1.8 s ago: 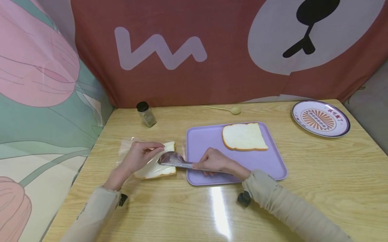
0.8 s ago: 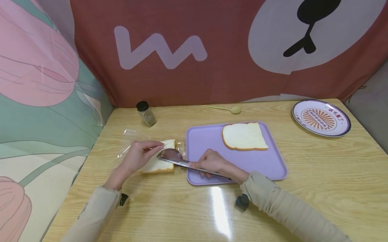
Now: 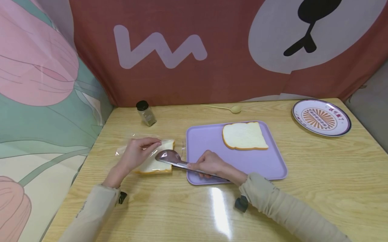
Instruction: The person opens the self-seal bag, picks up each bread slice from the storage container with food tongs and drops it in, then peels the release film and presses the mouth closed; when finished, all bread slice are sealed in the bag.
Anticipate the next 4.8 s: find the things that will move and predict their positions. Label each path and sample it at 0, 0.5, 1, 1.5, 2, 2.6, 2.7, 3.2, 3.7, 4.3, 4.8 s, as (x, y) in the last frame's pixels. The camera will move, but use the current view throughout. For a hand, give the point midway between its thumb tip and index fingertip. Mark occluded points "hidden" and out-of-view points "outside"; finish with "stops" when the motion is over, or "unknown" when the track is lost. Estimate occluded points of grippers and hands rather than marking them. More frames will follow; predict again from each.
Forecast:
white bread slice: (154, 157) (154, 157) (152, 161) (152, 159) (150, 157) (150, 156) (149, 156) (146, 154) stops
right hand: (194, 172) (194, 172) (193, 174) (192, 173) (190, 171) (188, 171) (188, 171) (185, 171) stops

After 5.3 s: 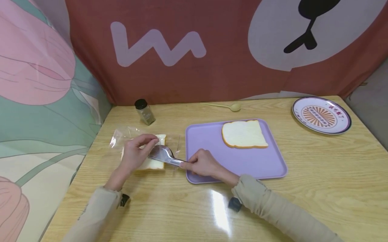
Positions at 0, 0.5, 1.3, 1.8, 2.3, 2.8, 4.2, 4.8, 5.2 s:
clear self-seal bag: (146, 149) (150, 154) (153, 155) (154, 154) (152, 154) (153, 153) (151, 150) stops
left hand: (159, 141) (155, 142) (139, 149) (136, 149) (132, 146) stops
right hand: (184, 168) (189, 169) (193, 168) (193, 168) (193, 168) (191, 166) (188, 164) (187, 164) (184, 163)

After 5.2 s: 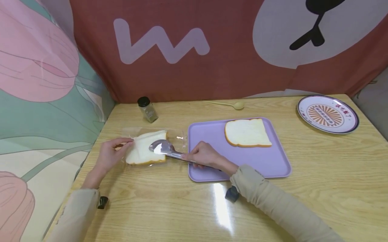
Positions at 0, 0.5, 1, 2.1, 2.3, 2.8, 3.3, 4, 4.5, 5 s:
metal food tongs: (179, 155) (179, 158) (181, 158) (185, 156) (192, 157) (224, 152) (290, 140) (310, 131) (306, 129) (293, 135)
clear self-seal bag: (153, 147) (153, 150) (153, 153) stops
white bread slice: (147, 148) (146, 151) (148, 153) stops
white bread slice: (247, 133) (247, 133) (247, 133) (247, 133) (247, 133) (247, 133) (247, 133) (247, 133) (247, 133) (234, 138)
left hand: (133, 143) (134, 146) (159, 143) stops
right hand: (186, 161) (187, 164) (189, 164) (197, 162) (203, 162) (237, 158) (299, 146) (318, 135) (315, 132) (301, 139)

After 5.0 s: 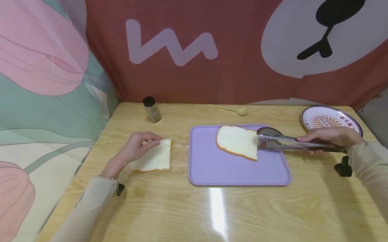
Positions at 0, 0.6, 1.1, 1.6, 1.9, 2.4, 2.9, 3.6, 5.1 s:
metal food tongs: (297, 143) (274, 147) (262, 148) (250, 153) (253, 155) (250, 155) (245, 146) (234, 147) (229, 163)
white bread slice: (238, 143) (218, 142) (212, 142) (209, 144) (209, 146) (208, 142) (208, 139) (209, 138) (201, 156)
right hand: (305, 147) (281, 152) (268, 153) (253, 159) (257, 160) (252, 161) (248, 149) (238, 151) (237, 168)

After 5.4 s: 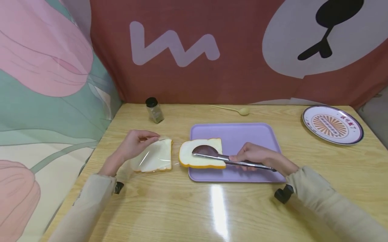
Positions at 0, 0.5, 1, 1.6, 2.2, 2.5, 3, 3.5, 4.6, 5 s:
metal food tongs: (229, 160) (231, 154) (226, 154) (220, 159) (221, 162) (218, 162) (217, 161) (216, 161) (210, 161) (208, 161)
white bread slice: (202, 154) (205, 148) (201, 148) (194, 155) (195, 158) (193, 157) (191, 156) (190, 155) (184, 155) (183, 155)
right hand: (237, 165) (239, 159) (237, 158) (228, 164) (231, 168) (227, 168) (225, 167) (226, 167) (218, 167) (216, 166)

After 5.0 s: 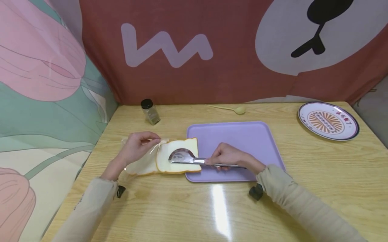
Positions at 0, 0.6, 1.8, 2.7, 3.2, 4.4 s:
metal food tongs: (204, 161) (204, 160) (201, 160) (192, 159) (190, 157) (186, 160)
white bread slice: (178, 156) (178, 155) (176, 155) (168, 156) (166, 153) (162, 157)
right hand: (212, 166) (212, 166) (209, 165) (201, 164) (197, 161) (194, 165)

